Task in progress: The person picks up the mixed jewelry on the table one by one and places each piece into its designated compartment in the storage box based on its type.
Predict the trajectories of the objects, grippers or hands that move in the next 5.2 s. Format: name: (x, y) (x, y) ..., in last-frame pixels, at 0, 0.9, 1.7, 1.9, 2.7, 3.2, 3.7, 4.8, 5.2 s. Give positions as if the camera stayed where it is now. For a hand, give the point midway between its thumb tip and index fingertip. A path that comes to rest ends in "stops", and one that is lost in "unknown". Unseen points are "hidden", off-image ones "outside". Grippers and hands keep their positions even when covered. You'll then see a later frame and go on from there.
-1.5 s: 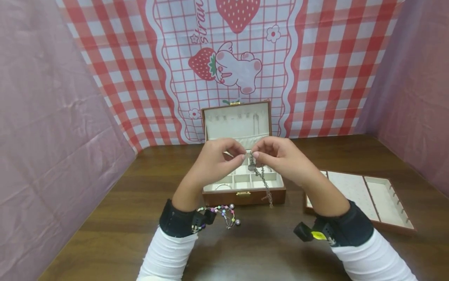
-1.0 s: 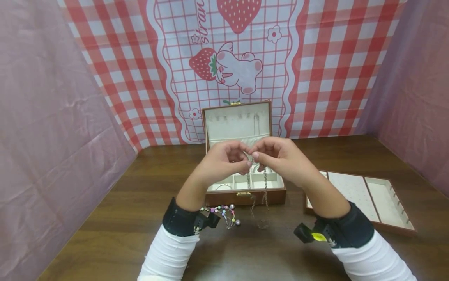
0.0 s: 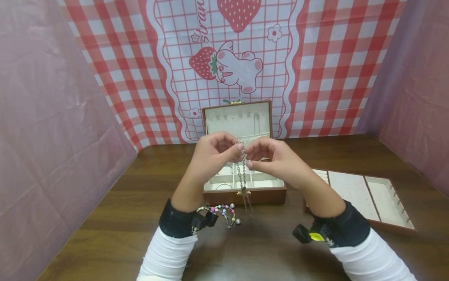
silver chain necklace: (243, 180) (228, 172) (274, 177) (281, 182) (279, 175) (281, 162) (275, 154) (257, 129) (250, 128)
left hand: (245, 148) (223, 137) (255, 185) (263, 192) (219, 154) (207, 163) (215, 175) stops
right hand: (250, 159) (246, 161) (282, 135) (283, 136) (281, 136) (278, 124) (272, 110) (250, 85) (244, 88)

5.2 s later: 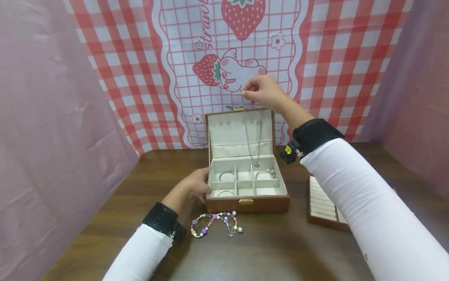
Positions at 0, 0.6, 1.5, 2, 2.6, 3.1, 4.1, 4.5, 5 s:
silver chain necklace: (253, 134) (247, 142) (249, 129) (251, 123) (243, 138) stops
right hand: (248, 94) (244, 105) (242, 88) (245, 85) (242, 111) (249, 116) (255, 127) (262, 146) (259, 148)

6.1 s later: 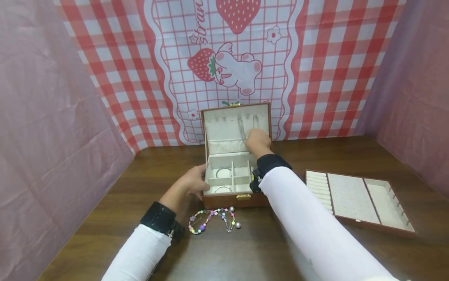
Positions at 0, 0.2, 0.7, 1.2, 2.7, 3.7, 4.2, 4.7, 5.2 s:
left hand: (214, 176) (215, 176) (214, 176) (214, 176) (239, 136) (237, 143) (235, 145) (235, 145) (235, 141)
right hand: (256, 141) (255, 144) (256, 145) (253, 139) (253, 133) (252, 129) (252, 132) (253, 133) (257, 132)

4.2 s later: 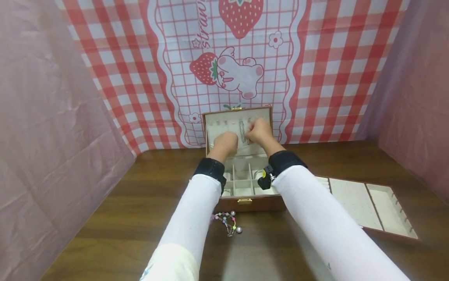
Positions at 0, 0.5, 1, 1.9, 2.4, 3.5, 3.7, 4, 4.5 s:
left hand: (236, 148) (236, 148) (236, 144) (235, 142) (244, 146) (229, 167) (225, 167) (220, 165) (207, 169)
right hand: (253, 135) (254, 136) (258, 136) (261, 141) (264, 143) (271, 159) (270, 163) (264, 171) (245, 191)

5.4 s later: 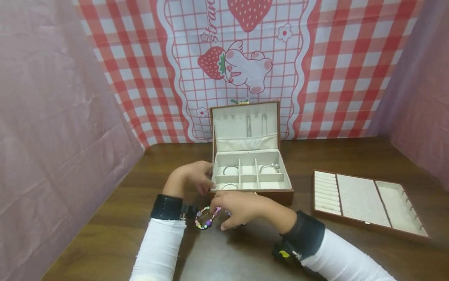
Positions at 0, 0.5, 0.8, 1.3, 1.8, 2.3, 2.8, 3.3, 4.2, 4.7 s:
colorful beaded necklace: (209, 217) (202, 220) (201, 220) (204, 224) (208, 222) (217, 206) (223, 192) (237, 181) (206, 155) (211, 152)
left hand: (220, 181) (198, 165) (184, 161) (186, 163) (188, 163) (194, 166) (222, 158) (239, 157) (201, 126) (200, 127)
right hand: (222, 220) (213, 222) (213, 223) (220, 222) (217, 215) (216, 187) (228, 167) (243, 154) (228, 171) (241, 154)

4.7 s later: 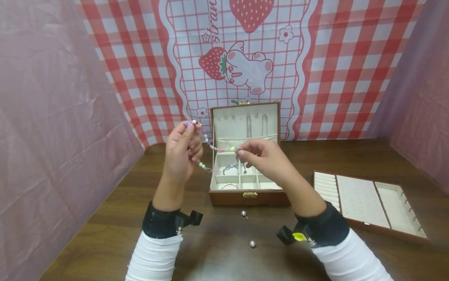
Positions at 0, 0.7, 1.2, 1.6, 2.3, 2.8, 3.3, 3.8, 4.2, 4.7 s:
colorful beaded necklace: (214, 151) (254, 159) (276, 166) (280, 164) (280, 163) (272, 165) (258, 152) (254, 138) (247, 136) (241, 130)
left hand: (202, 127) (240, 177) (249, 190) (228, 168) (220, 168) (219, 172) stops
right hand: (242, 154) (274, 130) (276, 131) (282, 130) (281, 131) (269, 133) (255, 123) (246, 111) (241, 111) (237, 108)

